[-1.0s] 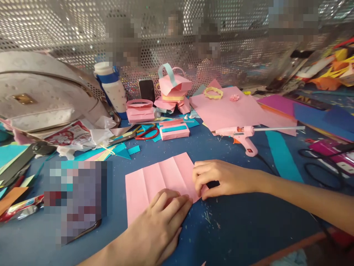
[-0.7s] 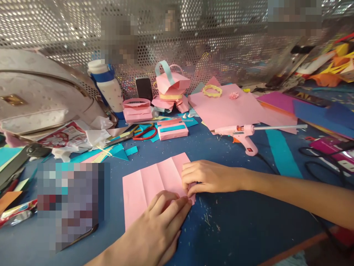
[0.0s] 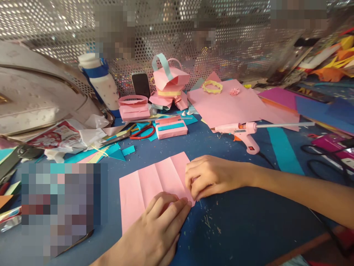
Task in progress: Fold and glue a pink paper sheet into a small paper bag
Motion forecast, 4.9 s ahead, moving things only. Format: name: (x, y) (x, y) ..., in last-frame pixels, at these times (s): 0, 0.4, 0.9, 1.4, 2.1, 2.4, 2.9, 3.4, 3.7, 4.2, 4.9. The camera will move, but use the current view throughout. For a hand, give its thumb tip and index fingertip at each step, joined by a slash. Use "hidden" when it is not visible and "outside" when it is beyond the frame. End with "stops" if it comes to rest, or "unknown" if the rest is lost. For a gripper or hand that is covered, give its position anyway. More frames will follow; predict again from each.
creased pink paper sheet: (157, 191) (157, 190) (157, 191) (158, 192) (158, 192) (157, 191) (158, 193) (157, 190) (157, 192) (158, 197) outside
left hand: (175, 230)/(192, 204) (175, 229)/(192, 206) (175, 229)/(194, 207) (176, 232)/(194, 207) (172, 231)/(194, 205) (172, 230)/(194, 201) (174, 233)/(193, 204) (172, 226)/(192, 202) (175, 232)/(193, 204) (191, 229)/(198, 210) (172, 242)/(161, 254)
right hand: (196, 200)/(198, 201) (195, 200)/(202, 199) (192, 198)/(195, 202) (192, 201)/(194, 200) (184, 193)/(191, 187) (184, 192)/(190, 187) (190, 188)/(190, 183) (204, 190)/(189, 184) (207, 179)/(193, 173) (205, 184)/(198, 179) (190, 193)/(179, 146)

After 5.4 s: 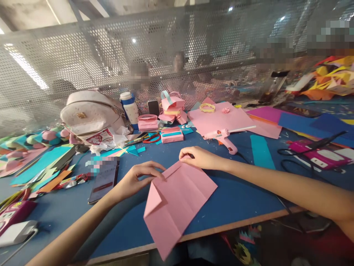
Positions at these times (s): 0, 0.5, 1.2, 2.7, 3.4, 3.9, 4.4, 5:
creased pink paper sheet: (177, 201) (182, 203) (181, 195) (180, 204) (181, 211) (172, 180) (171, 171) (169, 171)
left hand: (157, 175)/(164, 179) (170, 178)/(177, 177) (168, 179)/(176, 173) (159, 177)/(171, 172) (159, 210)/(151, 204) (152, 180)/(153, 167) (153, 172)/(155, 156) (152, 171)/(154, 157)
right hand: (182, 160)/(182, 162) (179, 166)/(178, 167) (180, 167)/(183, 171) (196, 170)/(200, 174) (182, 175)/(187, 175) (184, 165)/(191, 163) (182, 157)/(182, 156) (183, 161)/(178, 150)

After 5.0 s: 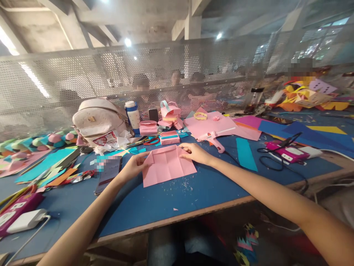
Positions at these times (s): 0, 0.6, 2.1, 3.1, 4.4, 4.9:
creased pink paper sheet: (168, 165) (168, 164) (168, 164) (186, 179) (183, 178) (183, 179)
left hand: (154, 163)/(155, 153) (153, 163)/(154, 146) (147, 152)/(150, 157) (166, 169)/(166, 164) (162, 166)/(166, 166) (163, 168)/(166, 168)
right hand: (179, 157)/(175, 148) (180, 156)/(175, 147) (182, 146)/(176, 147) (172, 165)/(170, 164) (173, 165)/(176, 169) (174, 165)/(175, 168)

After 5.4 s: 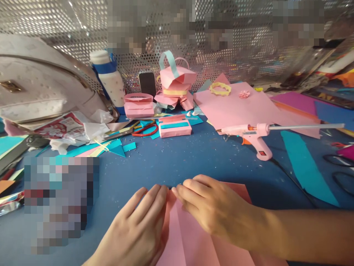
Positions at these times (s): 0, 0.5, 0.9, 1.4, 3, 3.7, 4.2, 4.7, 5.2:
creased pink paper sheet: (210, 236) (212, 242) (210, 241) (212, 240) (208, 223) (204, 227) (208, 240) (208, 243) (220, 243)
left hand: (165, 219)/(172, 200) (162, 210)/(165, 196) (168, 195)/(166, 190) (165, 198)/(167, 203) unknown
right hand: (187, 203)/(182, 201) (189, 202)/(189, 204) (192, 202)/(187, 199) (189, 208)/(187, 203) (183, 215)/(165, 205) (177, 236)/(158, 212) (165, 253)/(149, 225) (182, 207)/(173, 190) (261, 203)/(245, 177)

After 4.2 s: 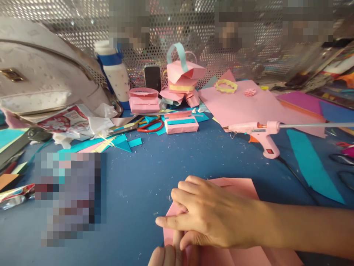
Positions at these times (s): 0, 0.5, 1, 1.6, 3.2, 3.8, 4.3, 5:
creased pink paper sheet: (221, 235) (221, 238) (233, 238) (229, 237) (204, 242) (207, 227) (206, 182) (177, 181)
right hand: (180, 247)/(161, 221) (193, 203)/(183, 186) (274, 200)/(257, 174) (257, 204)/(243, 205) outside/(224, 265) outside/(220, 252) (242, 179)/(221, 155) (233, 157)/(211, 150)

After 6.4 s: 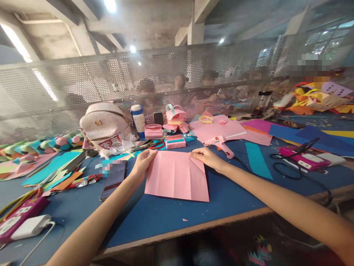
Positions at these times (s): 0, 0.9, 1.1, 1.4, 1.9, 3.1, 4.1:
creased pink paper sheet: (176, 174) (176, 163) (173, 161) (170, 159) (184, 168) (194, 169) (188, 173)
left hand: (159, 151)/(155, 157) (164, 163)/(167, 158) (166, 158)/(166, 156) (172, 154)/(171, 154) (177, 148)/(178, 166) (205, 190)/(196, 206) (146, 140)/(143, 143)
right hand: (189, 154)/(193, 161) (188, 154)/(185, 150) (187, 159)/(181, 147) (177, 170)/(171, 147) (183, 166)/(175, 150) (207, 155)/(195, 147) (221, 152)/(211, 148)

